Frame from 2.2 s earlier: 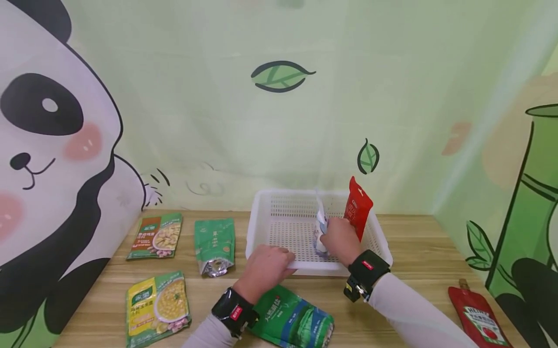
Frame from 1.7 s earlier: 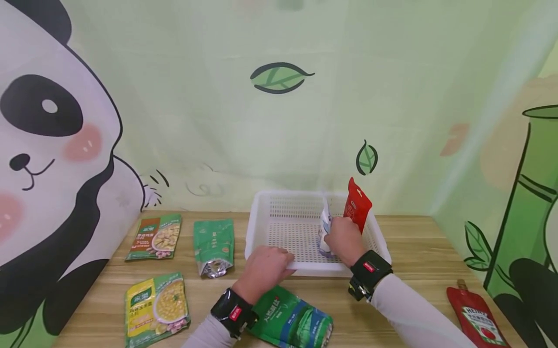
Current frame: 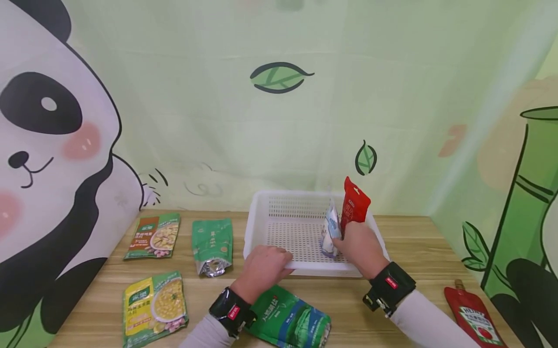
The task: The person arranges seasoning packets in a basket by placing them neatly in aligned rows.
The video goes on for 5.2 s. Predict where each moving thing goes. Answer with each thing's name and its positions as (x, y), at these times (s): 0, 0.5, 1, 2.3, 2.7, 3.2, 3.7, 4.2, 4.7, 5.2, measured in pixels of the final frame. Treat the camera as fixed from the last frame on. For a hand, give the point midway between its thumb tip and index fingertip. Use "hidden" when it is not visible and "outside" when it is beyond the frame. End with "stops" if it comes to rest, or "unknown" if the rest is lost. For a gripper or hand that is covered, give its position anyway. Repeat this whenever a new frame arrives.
left hand: (286, 259) (286, 259) (286, 259) (265, 282) (245, 284) (254, 281) (257, 283) (259, 283) (268, 288) (271, 290)
right hand: (330, 237) (330, 241) (325, 262) (330, 262) stops

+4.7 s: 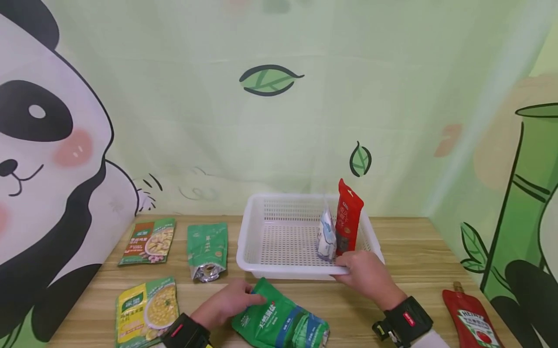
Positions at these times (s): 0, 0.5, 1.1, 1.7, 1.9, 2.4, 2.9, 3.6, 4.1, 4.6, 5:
green and blue salt pouch: (282, 318) (282, 319) (286, 316) (290, 315) (292, 310) (295, 297) (293, 292) (296, 269) (296, 250) (295, 244) (284, 237)
left hand: (263, 292) (266, 295) (270, 290) (282, 287) (281, 284) (285, 268) (284, 264) (274, 234) (297, 261) (304, 257) (296, 253)
right hand: (327, 265) (327, 265) (325, 265) (319, 266) (319, 260) (292, 290) (283, 294) (284, 273) (290, 268) unknown

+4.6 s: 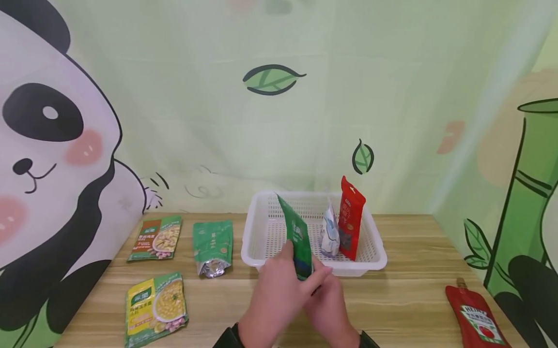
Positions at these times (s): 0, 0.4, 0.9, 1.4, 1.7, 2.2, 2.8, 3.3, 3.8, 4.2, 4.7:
green and blue salt pouch: (298, 240) (287, 233) (286, 239) (288, 243) (290, 245) (300, 224) (307, 216) (309, 219) (309, 225) stops
left hand: (307, 252) (299, 248) (288, 248) (287, 251) (288, 250) (296, 233) (301, 212) (302, 215) (304, 217) (307, 217) (310, 221)

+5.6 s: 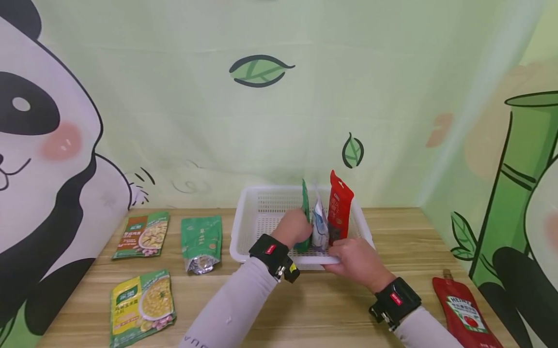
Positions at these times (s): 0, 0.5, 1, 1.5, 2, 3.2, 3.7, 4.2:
green pouch with silver bottom: (201, 245) (201, 245) (201, 245) (201, 245) (203, 243) (204, 240) (206, 237) (209, 233)
left hand: (302, 226) (301, 230) (279, 216) (206, 224) (200, 244) (204, 240) (201, 236) (208, 237)

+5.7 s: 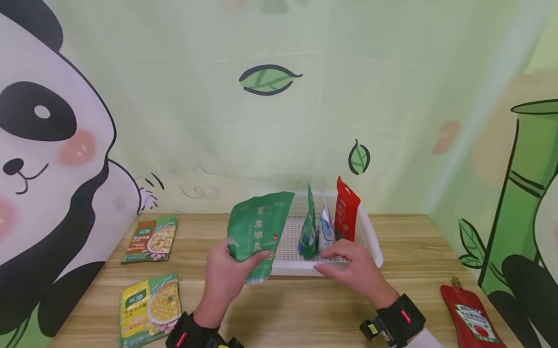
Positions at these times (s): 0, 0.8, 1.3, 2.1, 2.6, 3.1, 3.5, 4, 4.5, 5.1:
green pouch with silver bottom: (257, 234) (302, 263) (306, 259) (314, 255) (306, 251) (283, 240) (284, 242) (283, 238) (284, 237) (283, 219)
left hand: (261, 240) (299, 266) (298, 261) (310, 248) (314, 250) (297, 250) (288, 248) (282, 249) (282, 247) (279, 227)
right hand: (311, 256) (289, 248) (294, 245) (297, 246) (292, 250) (286, 260) (290, 257) (308, 255) (316, 263) (319, 262)

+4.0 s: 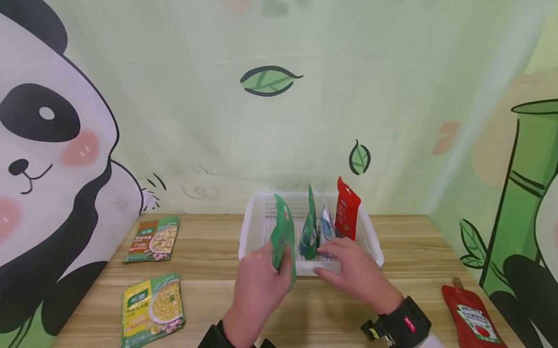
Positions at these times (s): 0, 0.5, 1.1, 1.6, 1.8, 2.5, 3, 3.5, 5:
green pouch with silver bottom: (284, 238) (285, 236) (284, 219) (292, 205) (292, 208) (293, 219) (294, 219) (292, 221) (291, 225)
left hand: (283, 248) (283, 246) (280, 226) (287, 207) (288, 206) (289, 215) (290, 217) (291, 219) (292, 236)
right hand: (309, 254) (317, 263) (319, 262) stops

